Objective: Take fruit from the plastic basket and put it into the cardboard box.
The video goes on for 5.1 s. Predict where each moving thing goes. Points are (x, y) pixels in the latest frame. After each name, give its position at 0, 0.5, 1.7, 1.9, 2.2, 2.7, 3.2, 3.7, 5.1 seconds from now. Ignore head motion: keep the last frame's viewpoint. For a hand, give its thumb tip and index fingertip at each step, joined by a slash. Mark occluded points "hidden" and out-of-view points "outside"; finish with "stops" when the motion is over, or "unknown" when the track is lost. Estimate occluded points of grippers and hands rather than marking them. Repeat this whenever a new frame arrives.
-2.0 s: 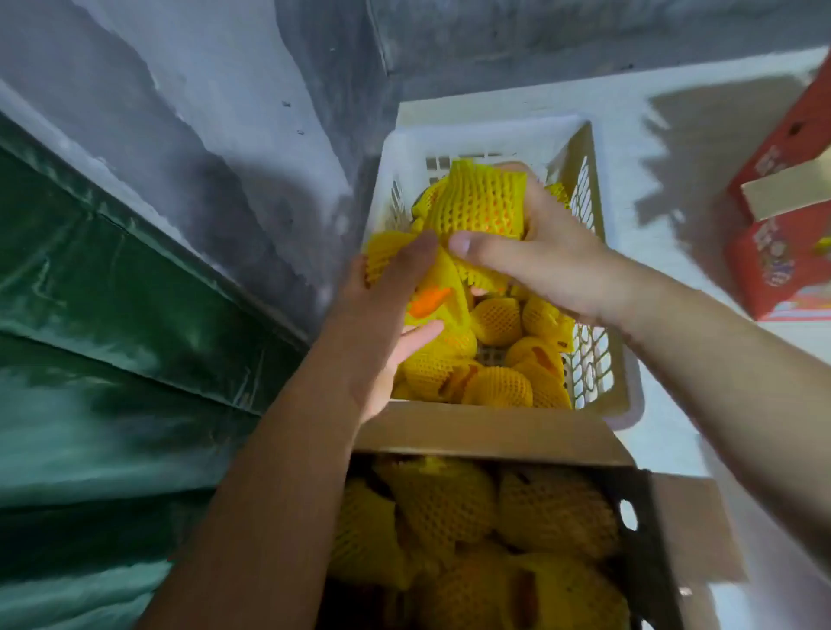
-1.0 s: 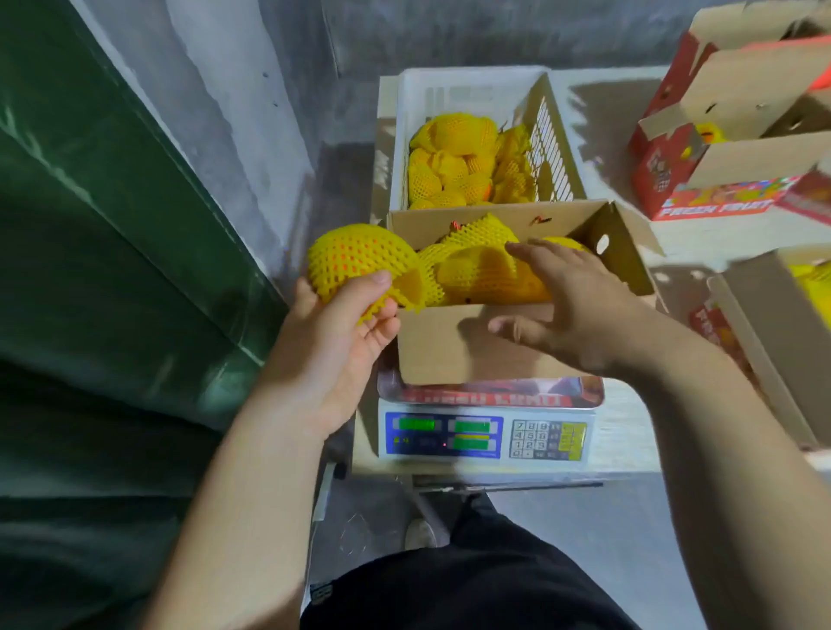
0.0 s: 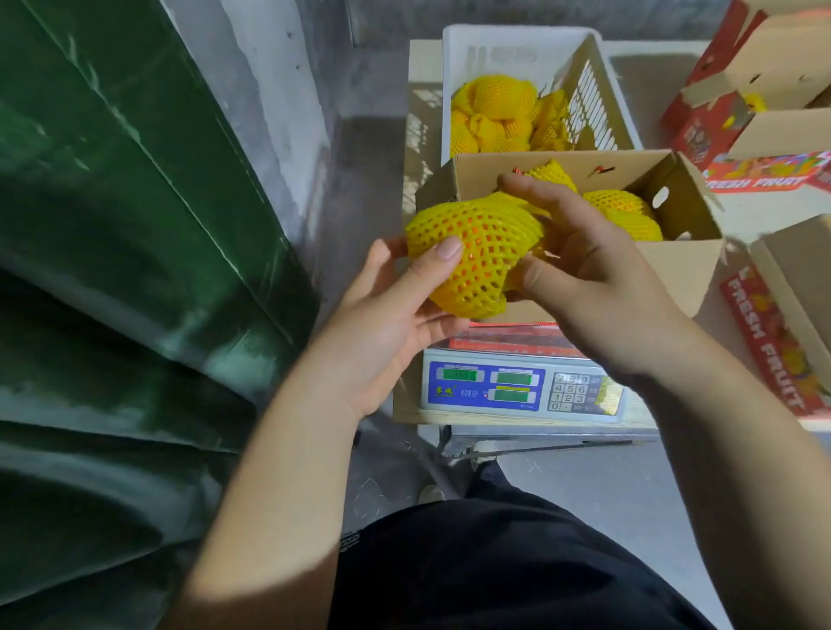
fruit in yellow foam net: (474, 249) (524, 254) (611, 324) (634, 311) (742, 137) (639, 210) (633, 202) (607, 188) hidden
left hand: (450, 241)/(435, 229) (497, 251)/(476, 243) (589, 351)/(560, 306) (591, 335)/(564, 295) (550, 302)/(554, 276) (525, 330)/(527, 300) (528, 309)/(530, 282) (508, 280)/(508, 256) (502, 134)/(505, 127)
right hand: (507, 264)/(500, 190) (531, 282)/(539, 218) (648, 329)/(619, 302) (651, 329)/(629, 292) (810, 106)/outside (635, 236)/(636, 197) (659, 199)/(654, 164) (586, 222)/(592, 160) (497, 125)/(501, 81)

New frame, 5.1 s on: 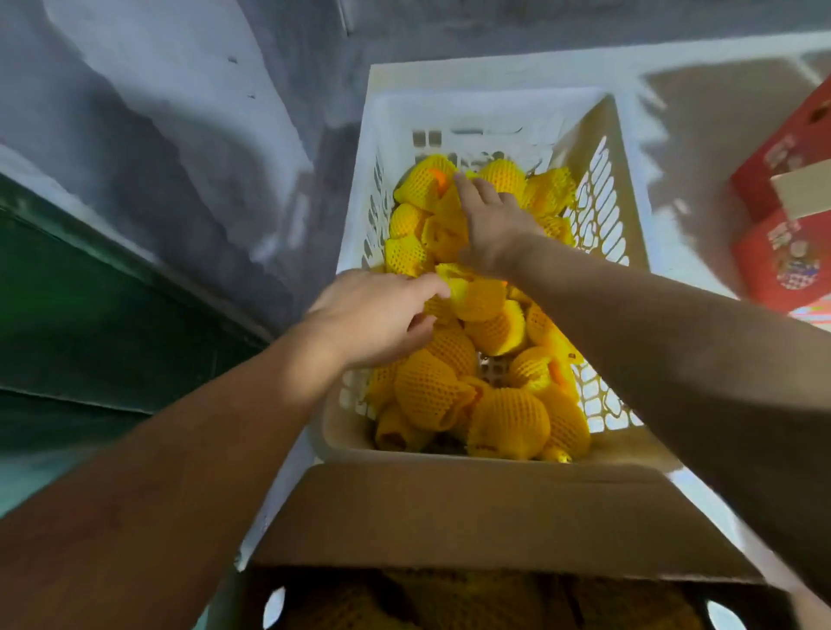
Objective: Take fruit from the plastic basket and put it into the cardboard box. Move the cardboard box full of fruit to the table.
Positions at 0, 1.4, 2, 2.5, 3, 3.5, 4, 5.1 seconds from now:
fruit in yellow foam net: (452, 223) (475, 340) outside outside stops
red cardboard fruit box: (506, 572) (506, 572) (506, 572) (506, 572) (506, 572) (506, 572) outside outside
left hand: (438, 316)/(450, 291) (404, 308)/(420, 290) outside outside unknown
right hand: (454, 252)/(460, 179) (458, 263)/(476, 321) outside unknown

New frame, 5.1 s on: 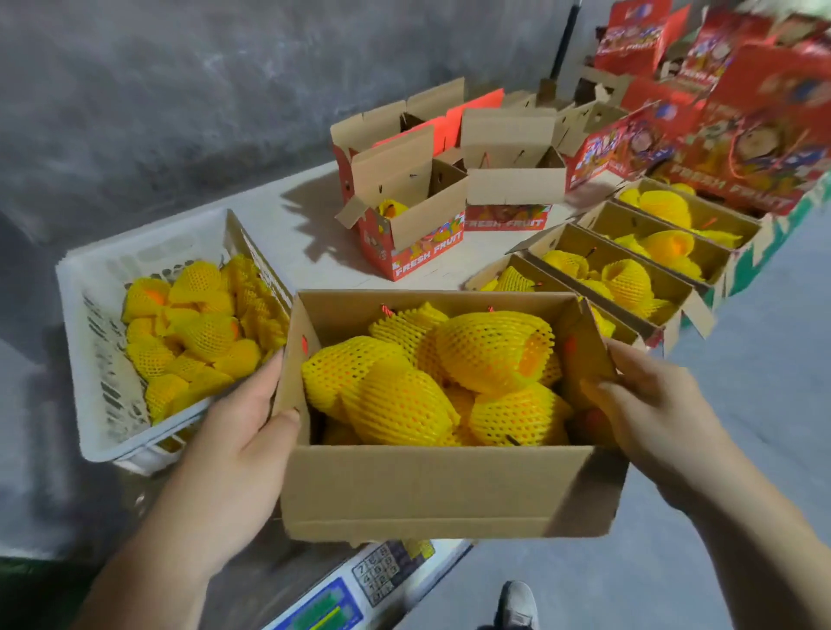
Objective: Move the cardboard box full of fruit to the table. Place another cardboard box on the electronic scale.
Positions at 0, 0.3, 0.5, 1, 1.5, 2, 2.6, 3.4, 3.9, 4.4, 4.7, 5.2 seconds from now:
red cardboard fruit box: (448, 416) (624, 335) (713, 298) (727, 217) (744, 155) (747, 155) (747, 155) hidden hidden hidden hidden hidden
red cardboard fruit box: (409, 214) (409, 214) (409, 214) (409, 214) (409, 214) (409, 214) (409, 214) (409, 214) (408, 211) (451, 254) (455, 248) (436, 253)
left hand: (304, 399)/(310, 322) (496, 298)/(525, 240) (574, 264)/(606, 216) (634, 172)/(644, 146) (669, 119)/(688, 113) (812, 140)/(780, 111) (646, 197)/(655, 183) (470, 226)/(452, 211) (423, 244)/(411, 237) (454, 279)/(442, 277) (470, 247)/(452, 263) (441, 264)/(404, 242)
right hand: (582, 371)/(560, 344) (774, 318)/(763, 281) outside outside outside/(821, 147) outside (716, 182)/(701, 167) (499, 197)/(483, 181) (468, 205)/(463, 202) (510, 247)/(510, 247) (517, 236)/(509, 235) (488, 224)/(466, 179)

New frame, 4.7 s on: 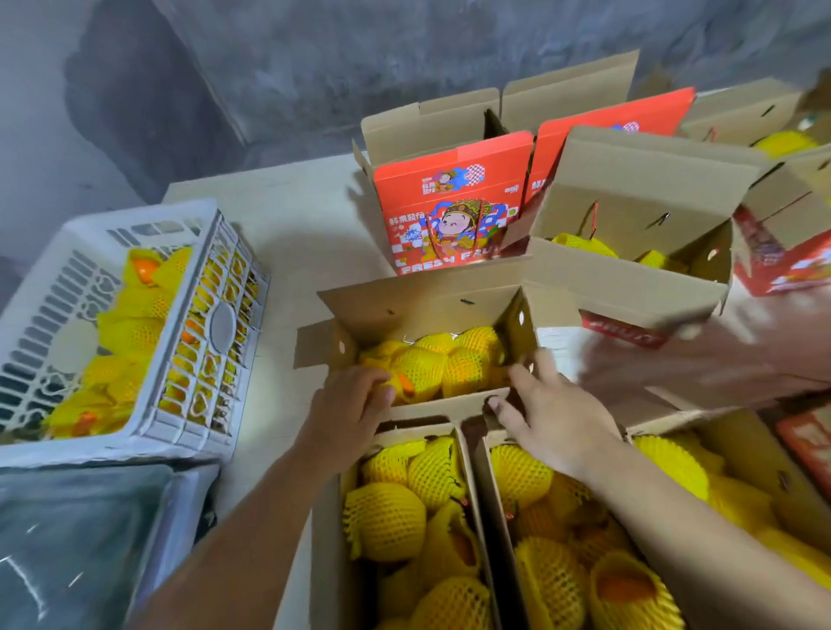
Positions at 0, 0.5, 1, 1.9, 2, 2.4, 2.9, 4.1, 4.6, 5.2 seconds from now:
red cardboard fruit box: (435, 351) (427, 336) (425, 354) (426, 365) (428, 365) (435, 359) (231, 401) (0, 558) (13, 548) (13, 548)
left hand: (395, 390)/(388, 384) (379, 377)/(342, 326) (366, 378)/(324, 330) (332, 373)/(333, 366) (331, 375)/(332, 367) (323, 370)/(329, 362) outside outside outside outside
right hand: (493, 401)/(502, 382) (506, 334)/(497, 256) (515, 321)/(497, 274) (526, 363)/(509, 288) (527, 364)/(511, 288) (542, 359)/(524, 282) (350, 346)/(226, 229) outside outside outside

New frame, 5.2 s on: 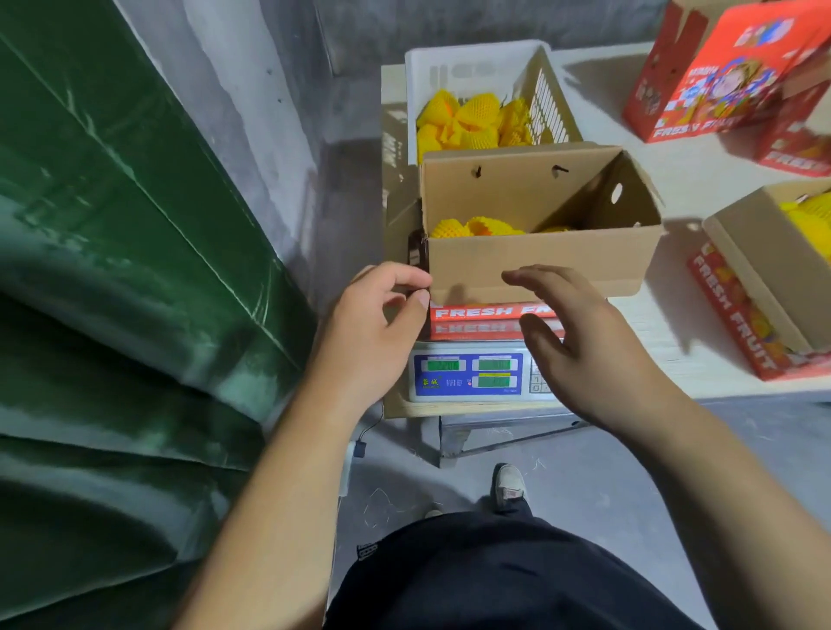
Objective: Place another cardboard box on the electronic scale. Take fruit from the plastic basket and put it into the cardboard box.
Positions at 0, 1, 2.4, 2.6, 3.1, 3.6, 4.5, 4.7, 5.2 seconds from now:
fruit in yellow foam net: (475, 140) (475, 140) (486, 127) (469, 83) (458, 161) (536, 200) (518, 276) (595, 197) (595, 221)
fruit in yellow foam net: hidden hidden (506, 230) (507, 203) (598, 117) (579, 149) (546, 207) stops
left hand: (418, 290)/(428, 280) (485, 124)/(495, 128) (521, 99)/(475, 102) (514, 53)/(480, 59) (511, 118)/(464, 117) (526, 199)/(518, 168) (490, 264)/(497, 239) (466, 244)/(476, 229) (449, 235)/(463, 227)
right hand: (529, 319)/(506, 277) (543, 114)/(528, 99) (524, 208)/(501, 181) (517, 185)/(509, 153) (620, 62)/(613, 40) (569, 138)/(537, 157) (530, 228)/(490, 233) (596, 151)/(596, 149) (526, 212)/(537, 172)

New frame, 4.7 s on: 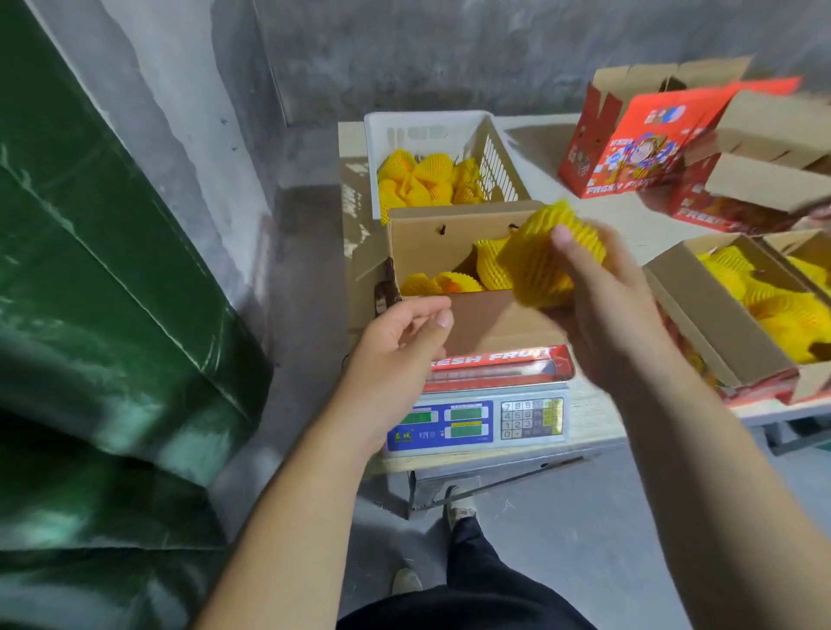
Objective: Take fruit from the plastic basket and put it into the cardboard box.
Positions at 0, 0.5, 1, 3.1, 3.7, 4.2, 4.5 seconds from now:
fruit in yellow foam net: (552, 256) (551, 275) (551, 275) (551, 275) (551, 275) (551, 275) hidden
fruit in yellow foam net: hidden hidden hidden (426, 247) (445, 169) (465, 168) (398, 236)
fruit in yellow foam net: hidden hidden hidden (480, 250) (472, 181) (520, 169) (531, 196)
left hand: (443, 308)/(451, 292) (426, 299)/(440, 292) (426, 302)/(441, 293) (445, 245)/(415, 233) (464, 187)/(438, 150) (479, 138)/(443, 130) (396, 195)/(368, 196)
right hand: (558, 225)/(555, 220) (497, 276)/(503, 238) (471, 316)/(456, 279) (481, 246)/(470, 232) (467, 200)/(461, 175) (496, 190)/(504, 152) (503, 214)/(529, 163)

